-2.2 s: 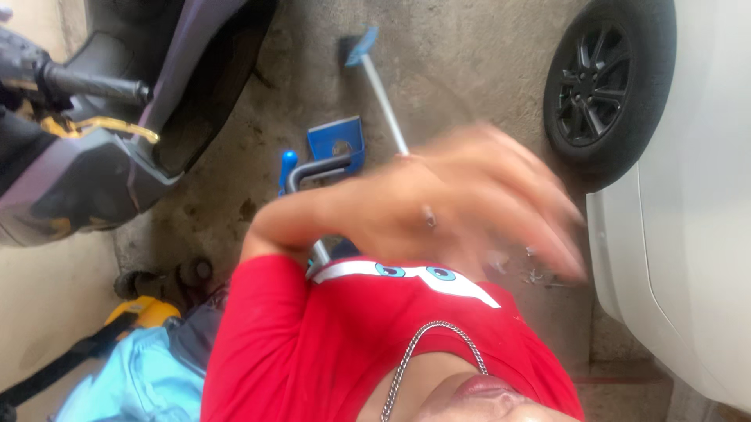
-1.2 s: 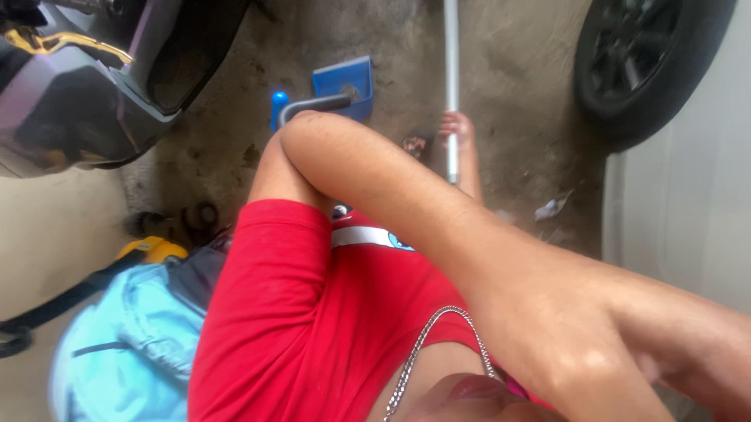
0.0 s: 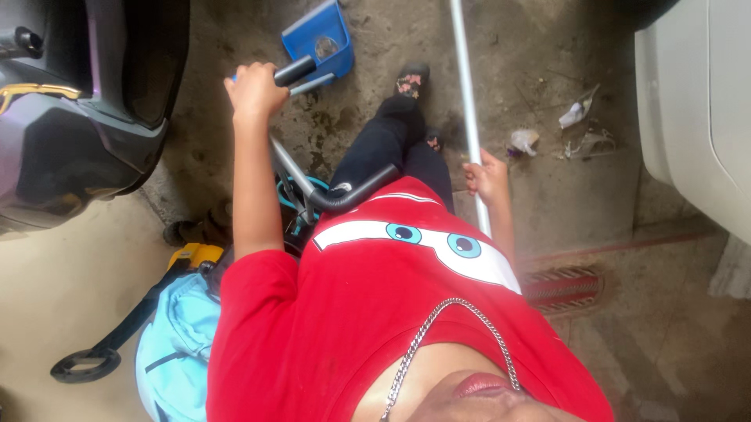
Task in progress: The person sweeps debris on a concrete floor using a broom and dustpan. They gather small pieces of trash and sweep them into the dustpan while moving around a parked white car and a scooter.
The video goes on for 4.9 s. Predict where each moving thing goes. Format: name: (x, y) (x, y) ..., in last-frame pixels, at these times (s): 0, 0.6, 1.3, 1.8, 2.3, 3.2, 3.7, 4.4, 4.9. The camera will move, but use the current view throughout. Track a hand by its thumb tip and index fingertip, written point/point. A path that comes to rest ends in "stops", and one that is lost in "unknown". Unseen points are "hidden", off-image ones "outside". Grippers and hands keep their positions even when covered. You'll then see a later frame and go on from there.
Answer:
broom with silver handle and blue head: (467, 80) (474, 80) outside (534, 85) outside (470, 19) outside (463, 29) (506, 151)
child's tricycle with U-shaped push handle: (291, 168) (293, 167) (287, 169) (288, 166) (282, 166) (280, 158) (277, 150) stops
left hand: (283, 96)/(275, 75) (287, 87)/(283, 74) (284, 83)/(277, 72) (286, 81)/(278, 69) (278, 82)/(271, 71) (281, 80)/(272, 64) (275, 76)/(269, 61) (271, 77)/(261, 56) (258, 72)/(247, 58)
right hand: (463, 163)/(462, 151) (465, 146)/(465, 147) (357, 22)/(353, 19) (496, 158)/(500, 150) outside (450, 112)/(454, 94) (486, 13)/(487, 6) (453, 82)/(461, 63) (467, 213)/(469, 209)

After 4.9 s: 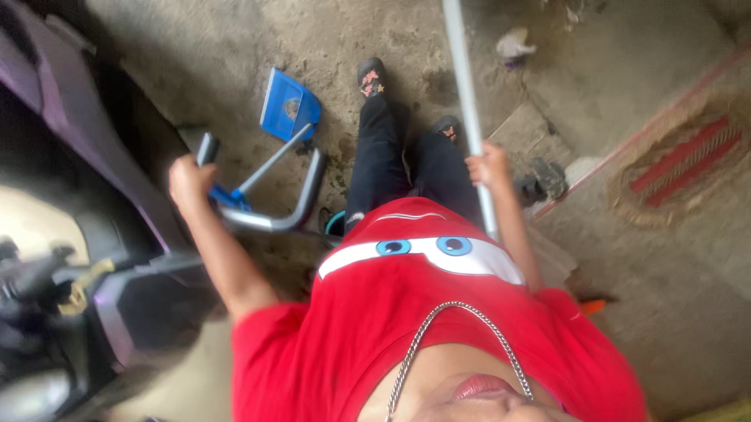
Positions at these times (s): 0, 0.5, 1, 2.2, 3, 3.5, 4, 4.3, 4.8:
broom with silver handle and blue head: (464, 73) (440, 70) (374, 71) (379, 74) (310, 101) (440, 73) (373, 107) (484, 103) (464, 126)
blue long-handled dustpan: (291, 109) (291, 109) (265, 94) (255, 98) (154, 151) (137, 99) (132, 21) outside (308, 23)
child's tricycle with U-shaped push handle: (249, 219) (232, 209) stops
left hand: (212, 170)/(201, 166) (192, 178)/(190, 180) (197, 163)/(223, 173) (237, 179)/(246, 183) (144, 149)/(158, 154) (114, 79)/(135, 92) outside outside (279, 16)/(293, 24)
right hand: (471, 156)/(469, 150) (464, 123)/(462, 121) (431, 148)/(427, 127) (425, 127)/(425, 115) (343, 126)/(336, 107) (450, 142)/(453, 123) (405, 147)/(400, 141) (480, 139)/(482, 128) (480, 179)/(480, 173)

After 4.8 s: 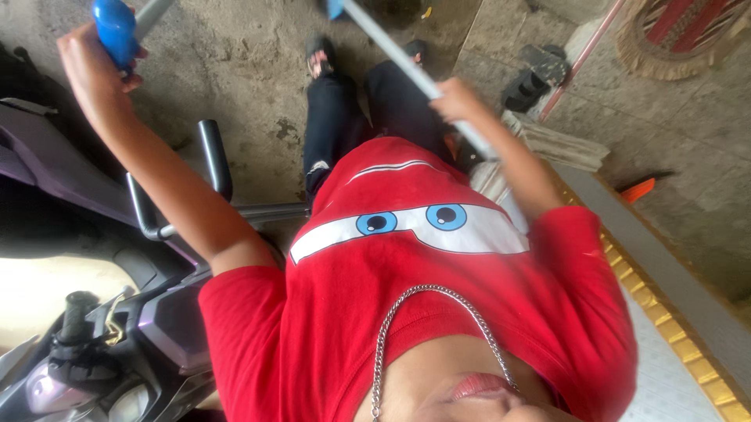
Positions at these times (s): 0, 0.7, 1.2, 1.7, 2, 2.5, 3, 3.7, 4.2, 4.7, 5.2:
broom with silver handle and blue head: (394, 53) (439, 89) (466, 76) (445, 62) (459, 62) (465, 91) (480, 129) (481, 50) (522, 46) (555, 39) outside
blue long-handled dustpan: (147, 18) outside outside outside outside outside outside outside outside outside outside
left hand: (109, 24)/(133, 25) outside/(197, 1) outside outside outside outside outside outside outside outside outside
right hand: (432, 105)/(431, 97) (475, 137)/(472, 135) (454, 176)/(456, 174) (400, 142)/(400, 149) (420, 156)/(424, 160) (423, 129)/(428, 130) (423, 174)/(424, 180) (442, 141)/(447, 141) (487, 77)/(501, 83) (525, 97)/(531, 98) (531, 68)/(544, 59)

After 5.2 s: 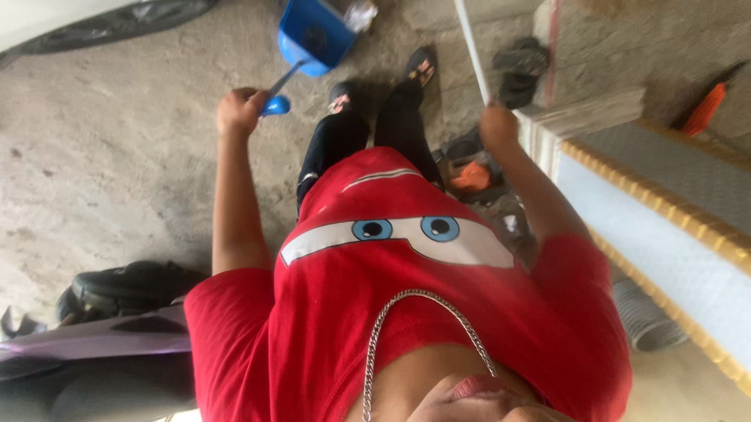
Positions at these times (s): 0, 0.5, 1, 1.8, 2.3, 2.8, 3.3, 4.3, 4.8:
broom with silver handle and blue head: (472, 45) outside outside (493, 1) (477, 23) (406, 81) (375, 131) (380, 124) (415, 118)
blue long-handled dustpan: (316, 38) (336, 27) (338, 24) (349, 17) (335, 52) (314, 87) (316, 94) (320, 107) (309, 100)
left hand: (264, 90)/(260, 93) (247, 99)/(232, 117) (254, 92)/(226, 104) (282, 91)/(278, 104) (289, 97)/(283, 107) (291, 92)/(287, 105) unknown
right hand: (484, 111)/(492, 95) (515, 6)/outside (547, 9)/outside (535, 41)/(536, 34) (495, 79)/(503, 63) (434, 139)/(439, 134) (419, 176)/(423, 169) (423, 172)/(426, 164) (461, 184)/(468, 156)

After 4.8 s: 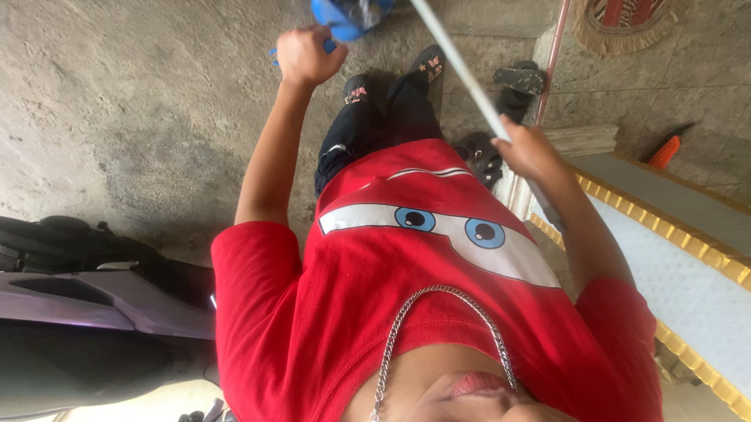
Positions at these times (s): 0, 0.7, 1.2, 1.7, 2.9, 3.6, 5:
broom with silver handle and blue head: (458, 64) (529, 40) (442, 2) (431, 29) (382, 96) (432, 53) (457, 81)
blue long-handled dustpan: (351, 16) (356, 9) (315, 33) (308, 51) hidden (317, 42) (307, 39)
left hand: (339, 45)/(327, 47) (333, 93)/(324, 96) (295, 105)/(288, 108) (296, 94)/(288, 93) unknown
right hand: (494, 142)/(502, 116) (530, 95)/(545, 76) (450, 32)/(451, 19) (478, 67)/(479, 57) (439, 131)/(445, 145) (464, 129)/(468, 101) (480, 158)/(486, 137)

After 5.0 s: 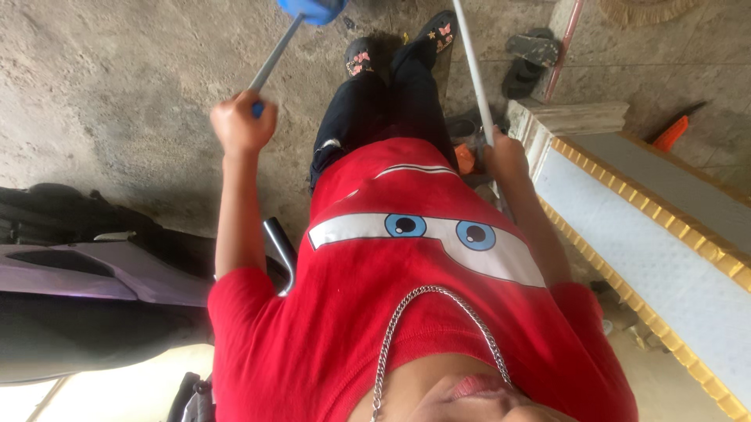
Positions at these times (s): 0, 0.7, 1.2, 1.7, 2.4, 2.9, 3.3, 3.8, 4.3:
broom with silver handle and blue head: (472, 61) (464, 37) (370, 47) (436, 79) (464, 95) (460, 104) (473, 103) (503, 81) (490, 21)
blue long-handled dustpan: (312, 9) (246, 46) (236, 48) (248, 50) (315, 97) (332, 116) (344, 123) (346, 108) (374, 79)
left hand: (260, 99)/(260, 106) (222, 178)/(224, 188) (198, 181)/(200, 190) (201, 166)/(204, 173) (268, 219)/(271, 224) (298, 251)/(300, 259) (308, 246)/(310, 255) (316, 220)/(313, 234) (349, 173)/(345, 177)
right hand: (488, 146)/(497, 123) (485, 100)/(489, 84) (391, 77)/(391, 81) (464, 146)/(459, 143) (491, 139)/(487, 135) (494, 135)/(492, 133) (523, 153)/(515, 145) (547, 128)/(539, 116) (497, 39)/(497, 13)

